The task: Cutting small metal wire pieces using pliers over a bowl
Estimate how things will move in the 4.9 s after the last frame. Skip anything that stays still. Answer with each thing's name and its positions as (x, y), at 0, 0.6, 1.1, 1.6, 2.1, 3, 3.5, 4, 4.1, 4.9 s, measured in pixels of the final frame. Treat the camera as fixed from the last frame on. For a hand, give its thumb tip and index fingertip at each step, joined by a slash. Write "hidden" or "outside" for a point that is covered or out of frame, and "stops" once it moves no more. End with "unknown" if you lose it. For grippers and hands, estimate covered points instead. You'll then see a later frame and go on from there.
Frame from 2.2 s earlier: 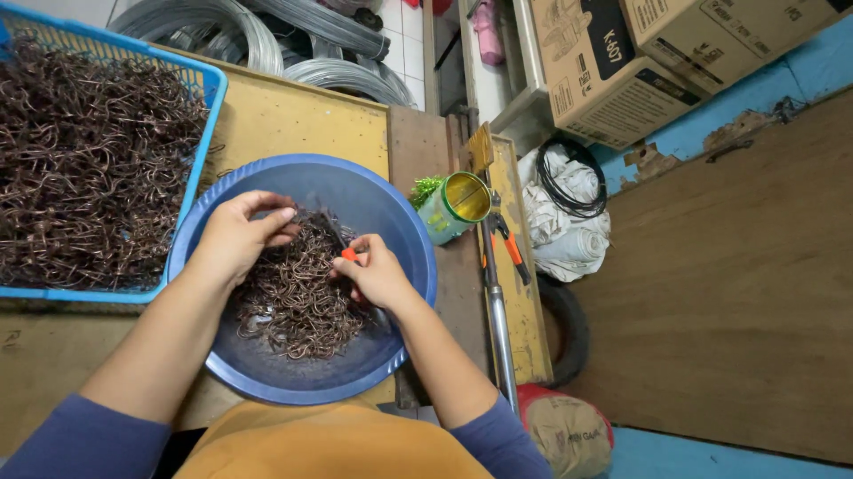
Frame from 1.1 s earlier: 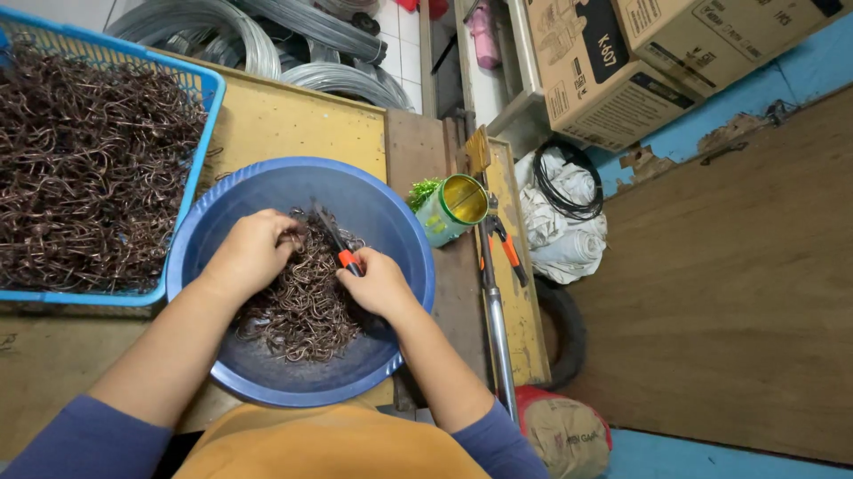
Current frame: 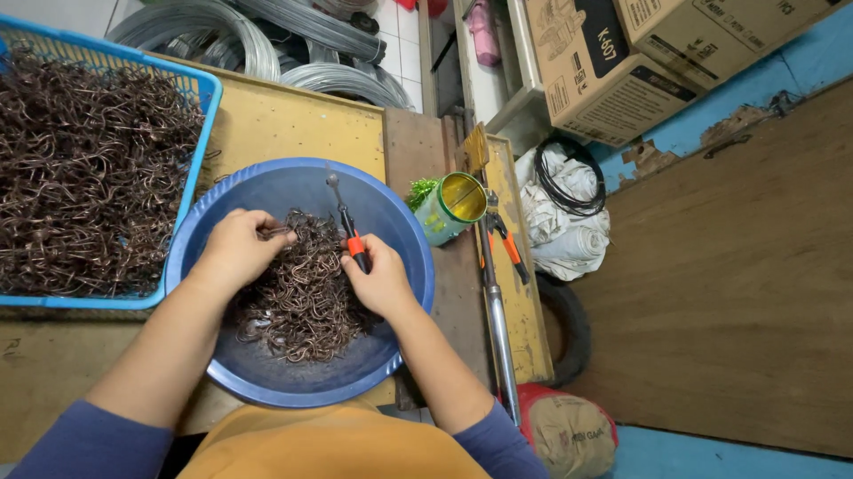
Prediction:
small bent wire piece: (279, 214) (282, 188) (282, 187) (296, 187) (298, 188) (303, 191) (303, 196) (317, 202) (317, 204) (308, 198)
left hand: (288, 237)/(278, 231) (291, 207)/(290, 204) (283, 203)/(280, 206) (297, 212)/(294, 211) (296, 215)/(295, 214) (302, 219)/(296, 213) (304, 224)/(303, 222) (313, 231)/(310, 231) (315, 234)/(312, 233) (315, 228)/(312, 224)
right hand: (343, 259)/(348, 254) (347, 250)/(350, 245) (340, 254)/(357, 252) (334, 262)/(352, 257) (331, 264)/(353, 256) (342, 270)/(365, 257) (342, 271)/(357, 217) (344, 284)/(353, 230) (341, 284)/(345, 237) (341, 278)/(349, 249)

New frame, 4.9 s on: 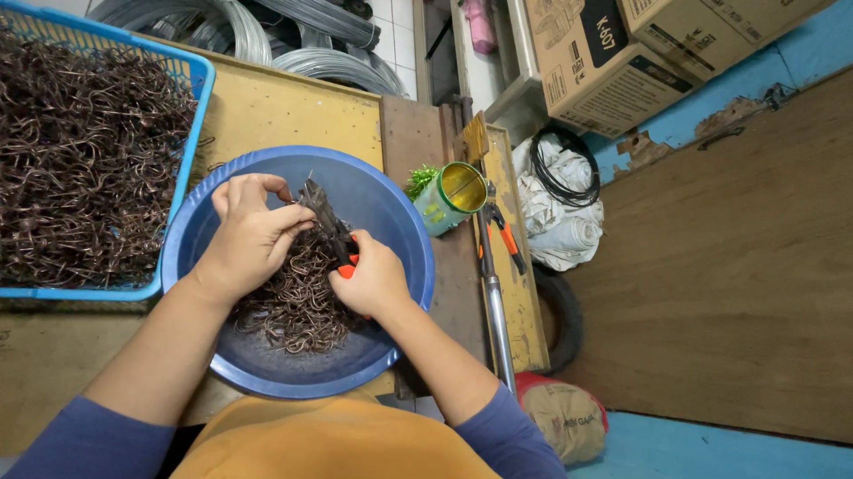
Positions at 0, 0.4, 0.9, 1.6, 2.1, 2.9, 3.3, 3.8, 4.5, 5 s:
small bent wire piece: (304, 193) (300, 188) (292, 184) (284, 186) (289, 184) (288, 184) (287, 183) (289, 183) (282, 185) (292, 189)
left hand: (311, 224)/(307, 220) (306, 216)/(296, 214) (300, 216)/(295, 217) (298, 215)/(291, 215) (298, 214)/(292, 216) (295, 213)/(291, 218) (296, 212)/(291, 218) (295, 216)/(293, 218) (298, 217)/(293, 215) (302, 220)/(297, 219)
right hand: (337, 275)/(345, 245) (315, 288)/(350, 236) (335, 271)/(346, 267) (331, 271)/(339, 260) (336, 263)/(343, 256) (337, 266)/(344, 253) (336, 265)/(344, 252) (335, 261)/(342, 251) (346, 266)/(351, 252) (343, 275)/(362, 214)

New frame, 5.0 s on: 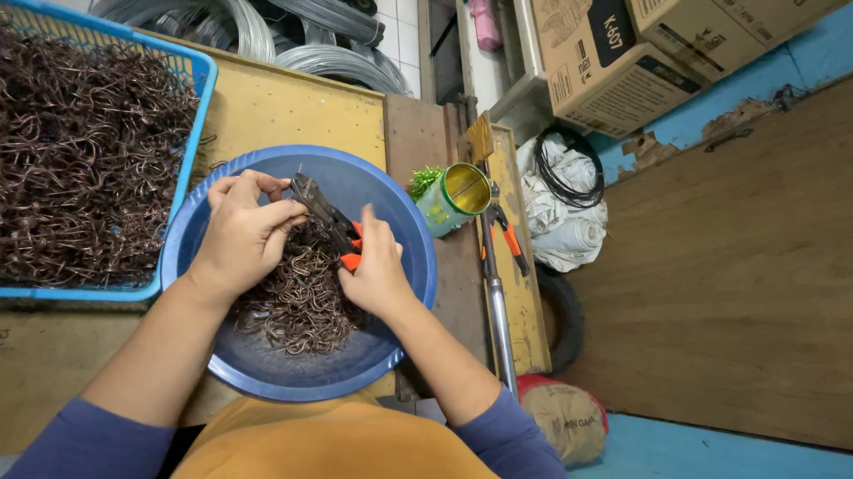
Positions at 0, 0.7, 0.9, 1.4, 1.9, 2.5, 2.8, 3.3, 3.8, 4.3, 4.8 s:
black cutting pliers with orange handles: (339, 229) (336, 230) (337, 230) (334, 233) (365, 216) (349, 214) stops
small bent wire piece: hidden hidden hidden hidden hidden hidden hidden hidden hidden (180, 155) (300, 192)
left hand: (304, 216)/(299, 215) (307, 214)/(297, 213) (305, 213)/(293, 211) (307, 217)/(298, 214) (317, 228)/(316, 188) (151, 189)/(80, 145) (136, 188)/(95, 170) (142, 196)/(131, 145) (129, 169)/(117, 162) (162, 146)/(170, 129) (301, 214)/(303, 206)
right hand: (345, 272)/(365, 210) (342, 267)/(346, 246) (343, 263)/(348, 250) (346, 263)/(347, 242) (362, 248)/(361, 217) (356, 248)/(339, 211) (357, 240)/(346, 207) (356, 239)/(350, 204) (357, 242)/(350, 205) (354, 241)/(349, 203) (356, 242)/(353, 226)

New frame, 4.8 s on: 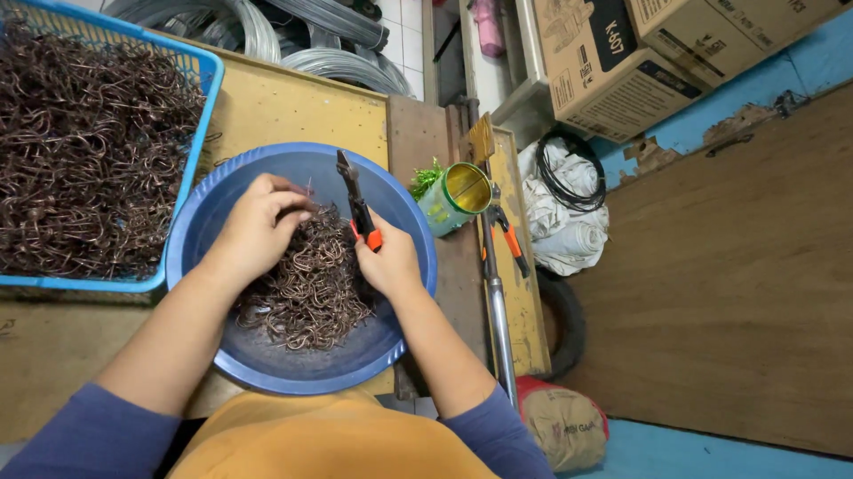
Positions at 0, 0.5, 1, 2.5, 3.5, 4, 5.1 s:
black cutting pliers with orange handles: (360, 213) (360, 215) (361, 216) (342, 224) (334, 225) (336, 234) (337, 237)
left hand: (309, 214)/(310, 206) (291, 246)/(290, 229) (305, 220)/(298, 212) (286, 198)/(290, 204) (287, 196)/(296, 208) (287, 198)/(296, 213) (277, 191)/(284, 213)
right hand: (362, 242)/(359, 227) (360, 245)/(358, 225) (364, 250)/(355, 224) (357, 265)/(351, 208) (349, 264)/(332, 201) (341, 271)/(358, 199) (336, 274)/(340, 236)

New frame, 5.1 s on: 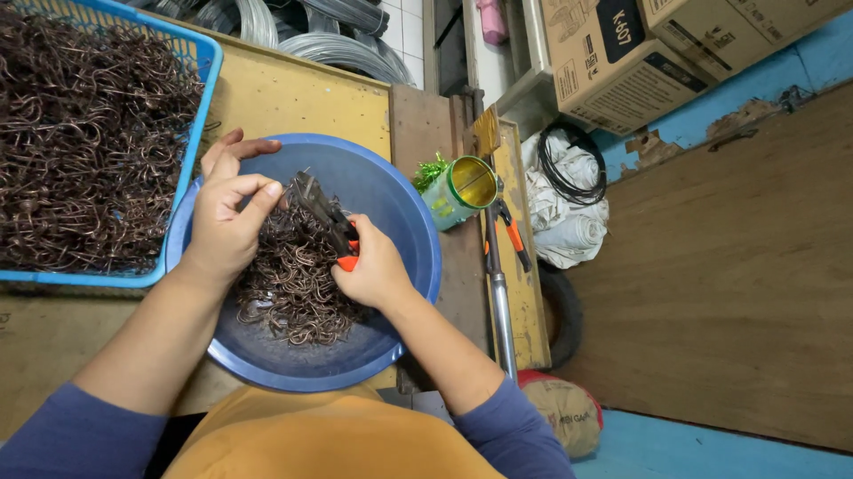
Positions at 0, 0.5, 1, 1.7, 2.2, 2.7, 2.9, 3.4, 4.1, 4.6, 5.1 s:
small bent wire piece: (295, 185) (286, 185) (283, 180) (282, 180) (284, 180) (279, 173) (279, 174) (296, 180) (288, 185) (295, 190) (288, 188)
left hand: (279, 184)/(285, 206) (281, 182)/(281, 201) (276, 181)/(273, 199) (276, 180)/(273, 201) (276, 181)/(270, 199) (264, 176)/(261, 199) (264, 176)/(261, 200) (282, 183)/(279, 203) (278, 184)/(276, 209) (291, 191)/(291, 210) (285, 190)/(282, 211)
right hand: (338, 267)/(341, 229) (329, 266)/(344, 259) (332, 261)/(340, 252) (323, 278)/(337, 252) (315, 286)/(330, 259) (332, 269)/(339, 256) (334, 268)/(342, 256) (350, 259)/(353, 216) (338, 268)/(341, 232) (333, 254)/(342, 225) (338, 261)/(342, 234)

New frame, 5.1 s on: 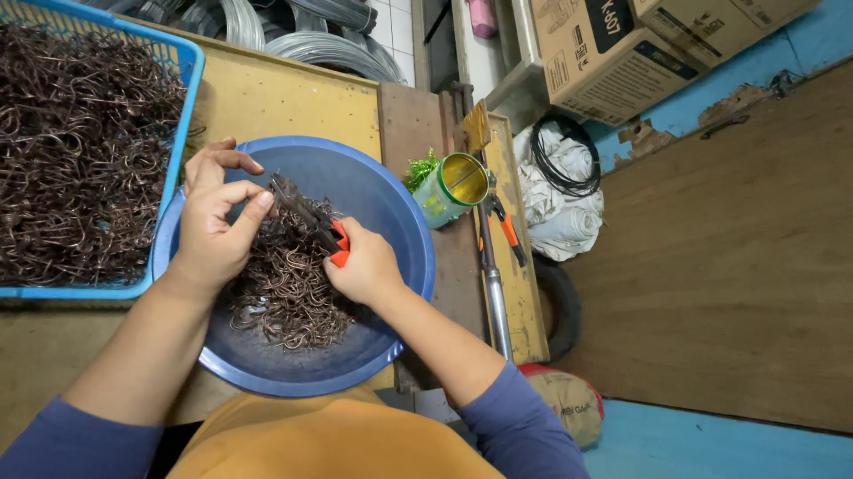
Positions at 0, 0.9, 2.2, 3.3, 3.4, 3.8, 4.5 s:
black cutting pliers with orange handles: (325, 230) (358, 222) (357, 214) stops
small bent wire piece: (275, 192) (263, 175) hidden hidden hidden hidden hidden
small bent wire piece: hidden hidden hidden (97, 128) (93, 113) (219, 161) (288, 221)
left hand: (271, 194)/(270, 216) (254, 189)/(257, 210) (154, 177)/(160, 154) (108, 128)/(99, 115) (93, 123)/(90, 106) (224, 159)/(217, 148) (285, 228)/(293, 220)
right hand: (330, 263)/(334, 236) (351, 248)/(355, 233) (351, 247)/(347, 239) (351, 247)/(350, 242) (351, 245)/(348, 237) (349, 243)/(346, 237) (347, 239)/(349, 234)

